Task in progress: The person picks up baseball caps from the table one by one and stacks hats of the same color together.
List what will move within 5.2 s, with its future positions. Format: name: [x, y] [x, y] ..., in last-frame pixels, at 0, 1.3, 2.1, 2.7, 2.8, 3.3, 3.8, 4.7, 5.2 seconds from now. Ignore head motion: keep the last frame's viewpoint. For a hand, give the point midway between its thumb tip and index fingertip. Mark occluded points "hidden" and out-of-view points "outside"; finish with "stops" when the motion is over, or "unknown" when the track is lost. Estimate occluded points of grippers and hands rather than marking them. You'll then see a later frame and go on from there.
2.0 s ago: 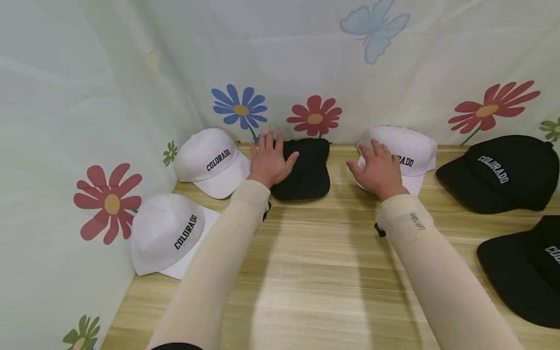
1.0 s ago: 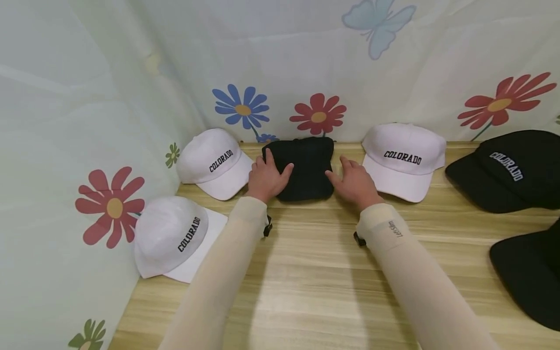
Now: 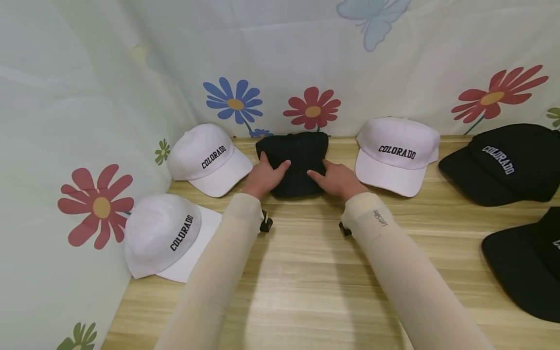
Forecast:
plain black baseball cap: [295, 163] [301, 175] [291, 211] [295, 237] [296, 240] [296, 247] [296, 249] [303, 252] [303, 252]
left hand: [280, 157] [280, 171] [268, 207] [268, 232] [269, 234] [268, 242] [269, 238] [285, 218] [333, 227]
right hand: [320, 166] [333, 172] [327, 206] [331, 230] [331, 233] [328, 241] [328, 246] [363, 241] [407, 238]

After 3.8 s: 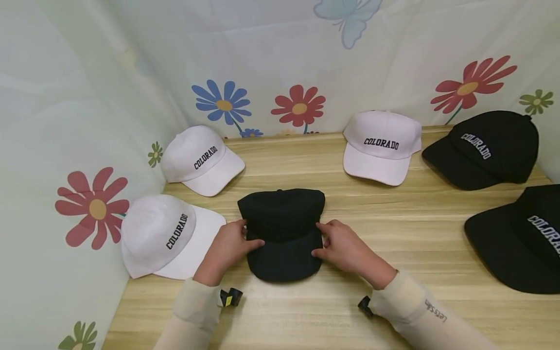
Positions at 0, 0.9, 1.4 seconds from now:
left hand: [262, 232] [275, 211] [321, 217]
right hand: [319, 237] [351, 229] [392, 224]

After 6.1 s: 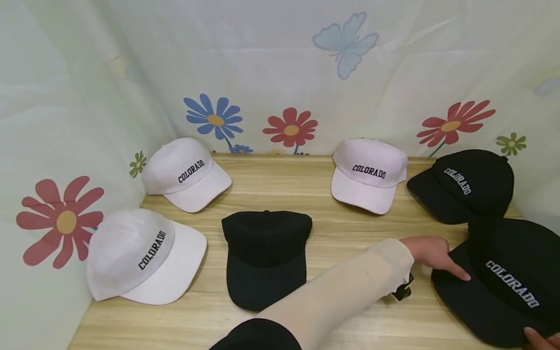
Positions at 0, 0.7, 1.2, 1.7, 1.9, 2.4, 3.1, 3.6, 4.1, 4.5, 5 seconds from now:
black COLORADO baseball cap: hidden [499, 267] [472, 243] [436, 225] [429, 224] [408, 220] [378, 218] [348, 211] [332, 212] [321, 213] [299, 215]

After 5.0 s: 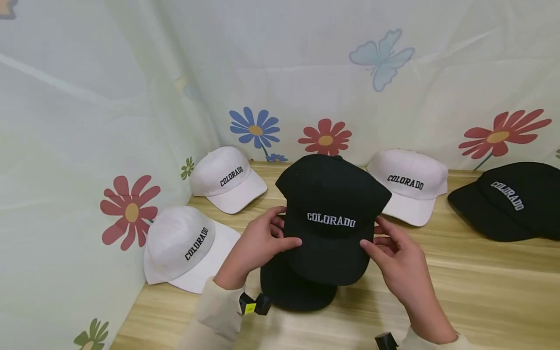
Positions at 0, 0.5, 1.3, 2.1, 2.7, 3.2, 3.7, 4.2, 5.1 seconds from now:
black COLORADO baseball cap: [332, 218] [317, 224] [298, 242] [298, 251] [301, 253] [302, 255] [298, 248] stops
left hand: [299, 222] [284, 228] [273, 244] [275, 258] [278, 261] [277, 258] [281, 247] [299, 245] [344, 242]
right hand: [370, 224] [356, 229] [336, 242] [333, 258] [335, 262] [338, 262] [342, 255] [347, 252] [368, 249]

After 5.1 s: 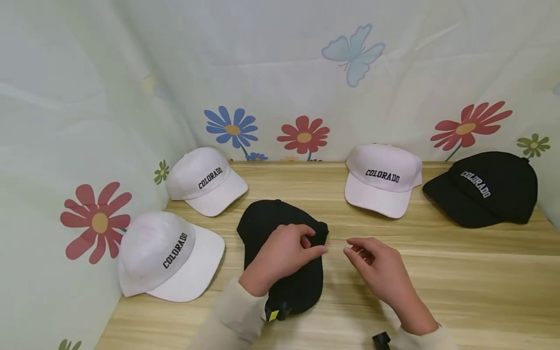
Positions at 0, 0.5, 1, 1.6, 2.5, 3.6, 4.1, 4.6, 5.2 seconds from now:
left hand: [324, 239] [343, 240] [364, 238] [384, 233] [399, 220] [413, 216] [415, 211] [415, 208] [418, 203]
right hand: [348, 244] [357, 240] [369, 237] [385, 229] [416, 221] [444, 224] [456, 222] [468, 220] [478, 216]

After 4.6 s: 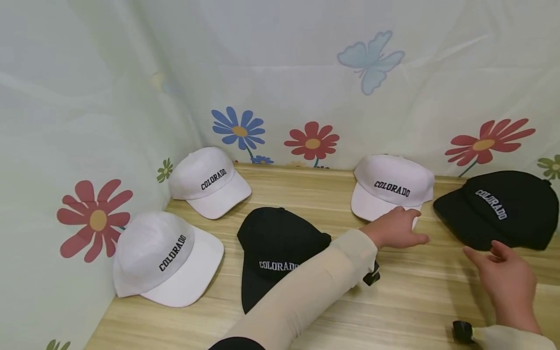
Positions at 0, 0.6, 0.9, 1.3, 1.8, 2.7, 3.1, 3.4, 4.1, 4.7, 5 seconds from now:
black COLORADO baseball cap: [497, 209] [497, 209] [497, 209] [497, 209] [497, 208] [497, 207] [495, 209] [497, 216] [496, 230] stops
left hand: [425, 224] [429, 219] [428, 216] [430, 213] [438, 210] [450, 208] [452, 211] [458, 218] [462, 220] [454, 212] [452, 211]
right hand: [482, 241] [493, 237] [493, 235] [493, 233] [496, 237] [514, 229] [514, 230] [517, 237] unknown

